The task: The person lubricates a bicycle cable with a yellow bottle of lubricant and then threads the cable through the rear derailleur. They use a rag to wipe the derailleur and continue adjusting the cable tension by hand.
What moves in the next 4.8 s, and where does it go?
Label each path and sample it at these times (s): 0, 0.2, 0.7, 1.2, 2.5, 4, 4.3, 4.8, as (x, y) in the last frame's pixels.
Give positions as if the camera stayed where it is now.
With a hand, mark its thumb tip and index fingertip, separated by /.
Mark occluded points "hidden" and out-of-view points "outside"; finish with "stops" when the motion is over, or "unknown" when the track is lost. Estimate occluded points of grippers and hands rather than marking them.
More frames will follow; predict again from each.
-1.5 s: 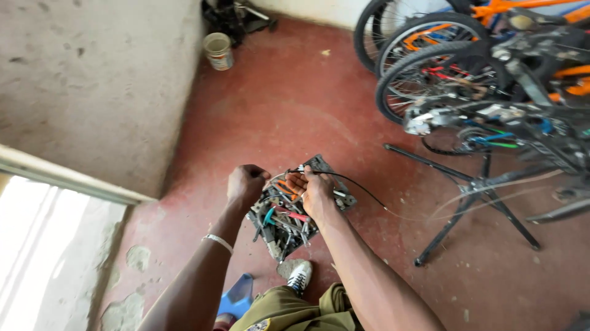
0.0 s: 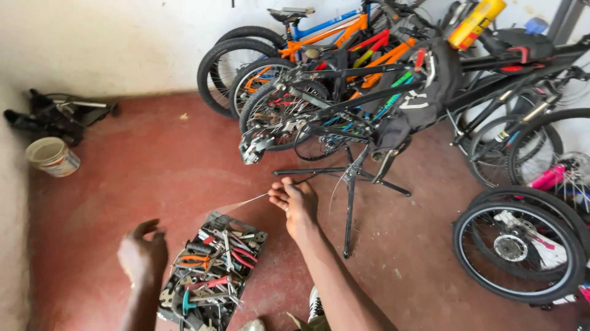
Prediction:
thin silver gear cable: (242, 203) (236, 204) (222, 199) (210, 188) (209, 185) (210, 170) (211, 168) (244, 155)
black cable housing: (295, 183) (274, 180) (272, 174) (264, 159) (263, 160) (262, 150) (261, 150) (274, 137)
left hand: (160, 231)/(158, 222) (227, 203)/(226, 195) (218, 200)/(224, 204) (206, 189)/(212, 193) (202, 188)/(209, 192) (203, 171)/(212, 174) (212, 166)/(211, 174) (247, 156)/(248, 157)
right hand: (285, 179)/(282, 182) (282, 167)/(270, 175) (300, 153)/(293, 156) (300, 140)/(289, 142) (300, 141)/(289, 143) (304, 134)/(296, 136) (306, 136)/(299, 136) (282, 135)/(288, 127)

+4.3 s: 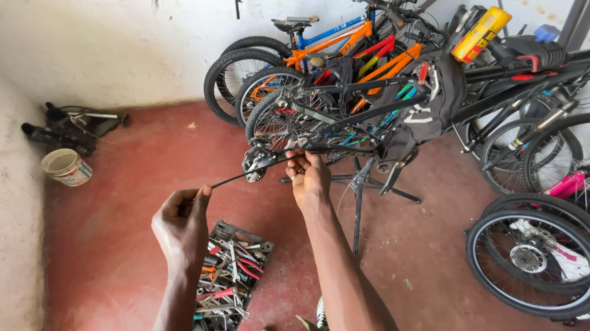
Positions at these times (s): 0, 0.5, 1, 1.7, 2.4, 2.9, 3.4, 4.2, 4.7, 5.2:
thin silver gear cable: (208, 188) (242, 177) (252, 205) (303, 147) (292, 141) (293, 127) (290, 121) (271, 126) (270, 137) (268, 132)
black cable housing: (260, 167) (270, 160) (304, 136) (331, 121) (319, 113) (310, 115) (309, 117) hidden hidden hidden
left hand: (208, 189)/(208, 196) (242, 178)/(244, 179) (279, 146)/(283, 152) (316, 109)/(318, 112) (301, 100)/(306, 103) (288, 101)/(292, 104) (284, 104)/(288, 108) (249, 120)/(254, 125) (251, 124)/(256, 127) (255, 131)/(248, 121)
right hand: (306, 152)/(299, 152) (276, 160)/(282, 152) (245, 227)/(232, 233) (317, 142)/(305, 147) (301, 133)/(293, 139) (281, 138)/(279, 139) (278, 138)/(275, 140) (268, 143)/(271, 142) (264, 156)/(266, 156) (282, 133)/(274, 124)

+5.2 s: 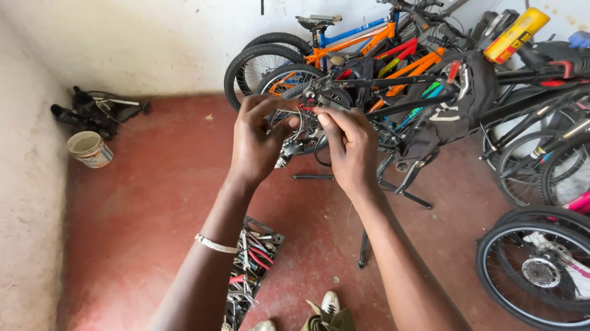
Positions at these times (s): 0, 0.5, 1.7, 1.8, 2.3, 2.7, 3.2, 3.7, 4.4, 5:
thin silver gear cable: (301, 120) (306, 114) (247, 178) (248, 181) (284, 148) (259, 187) stops
dark rag with white print: (456, 106) (456, 106) (456, 106) (456, 106) (456, 106) (456, 106) (478, 86) (476, 124) (455, 114) (414, 166)
left hand: (295, 114)/(289, 104) (271, 151)/(272, 149) (196, 225)/(201, 220) (197, 227)/(203, 222) (266, 160)/(262, 153) (386, 147)/(381, 170) (499, 94)/(493, 93) (499, 85)/(485, 110) (399, 123)/(438, 160) (360, 140)/(422, 163)
right hand: (324, 115)/(316, 107) (336, 123)/(329, 126) (303, 129)/(301, 133) (298, 128)/(297, 134) (298, 127)/(299, 128) (418, 117)/(413, 115) (486, 90)/(519, 86) (522, 111)/(521, 111) (436, 126)/(455, 112) (458, 133)/(432, 144)

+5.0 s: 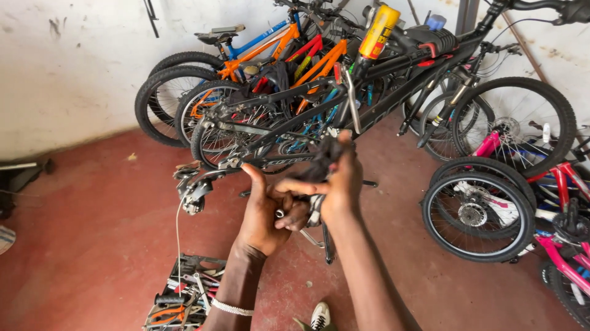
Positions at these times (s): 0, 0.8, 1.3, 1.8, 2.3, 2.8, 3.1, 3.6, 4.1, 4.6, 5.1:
thin silver gear cable: (178, 239) (178, 239) (178, 239) (178, 239) (178, 239) (178, 239) (178, 239) (178, 239) (180, 212) (205, 291) (219, 274)
dark rag with white print: (318, 175) (289, 195) (290, 190) (282, 208) (292, 168) (355, 65) (345, 99) (352, 109) stops
small silver ring wrench: hidden hidden hidden hidden hidden hidden hidden hidden (247, 207) (210, 232) (195, 243)
left hand: (248, 170)/(317, 174) (238, 191)/(275, 172) (190, 200)/(253, 170) (254, 209)/(267, 217) (240, 138)/(252, 130) (316, 9)/outside (313, 63)/(301, 59) (271, 109)/(270, 103) (170, 211)/(168, 206) (175, 210)/(176, 205) (176, 210)/(178, 203)
right hand: (342, 138)/(324, 152) (281, 168)/(282, 175) (299, 159)/(280, 168) (276, 177)/(282, 184) (327, 179)/(322, 163) (381, 75)/(388, 68) (364, 98)/(368, 93) (278, 146)/(273, 140) (236, 206)/(224, 220) (204, 233)/(205, 240) (184, 231)/(186, 243)

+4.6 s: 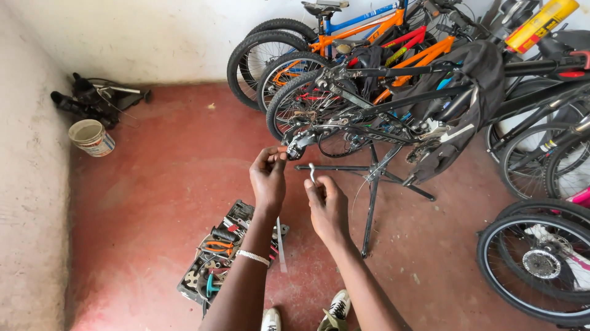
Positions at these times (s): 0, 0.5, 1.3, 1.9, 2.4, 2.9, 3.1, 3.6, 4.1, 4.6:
thin silver gear cable: (279, 234) (296, 223) (291, 224) (288, 230) (283, 231) (278, 233) (279, 235) (281, 242) (303, 196) (302, 180)
small silver ring wrench: (314, 180) (300, 185) (288, 184) (293, 182) (277, 156) (284, 167) (292, 170) (294, 184) (313, 200) (288, 163)
left hand: (283, 153)/(284, 149) (285, 153)/(288, 147) (283, 156)/(284, 149) (274, 158)/(269, 172) (278, 165)/(268, 177) (279, 167)/(272, 176) (283, 169)/(287, 173) (280, 149)/(282, 163) (278, 153)/(265, 159) (285, 163)/(271, 164)
right hand: (311, 179)/(306, 186) (295, 171)/(291, 183) (287, 168)/(283, 173) (285, 172)/(287, 177) (274, 151)/(278, 157) (282, 163)/(285, 165) (285, 165)/(286, 165) (282, 179)/(284, 180) (299, 190)/(303, 196) (290, 159)/(289, 165)

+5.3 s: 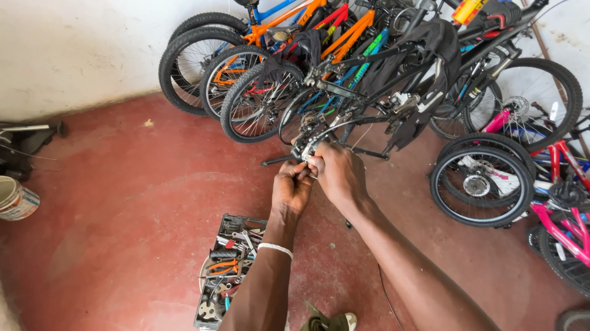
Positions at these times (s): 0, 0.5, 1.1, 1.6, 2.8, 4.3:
thin silver gear cable: (313, 177) (315, 183) (316, 189) hidden hidden (320, 206)
small silver ring wrench: (313, 160) (305, 185) (330, 150) (310, 169) (330, 154) (323, 159)
left hand: (306, 167)/(290, 172) (304, 165)/(293, 171) (308, 166)/(293, 177) (311, 176)/(293, 178) (307, 168)/(295, 178) (305, 158)/(308, 163)
right hand: (311, 158)/(319, 165) (304, 164)/(301, 174) (313, 163)/(317, 166) (304, 165)/(306, 169) (308, 166)/(311, 157) (325, 157)/(324, 160)

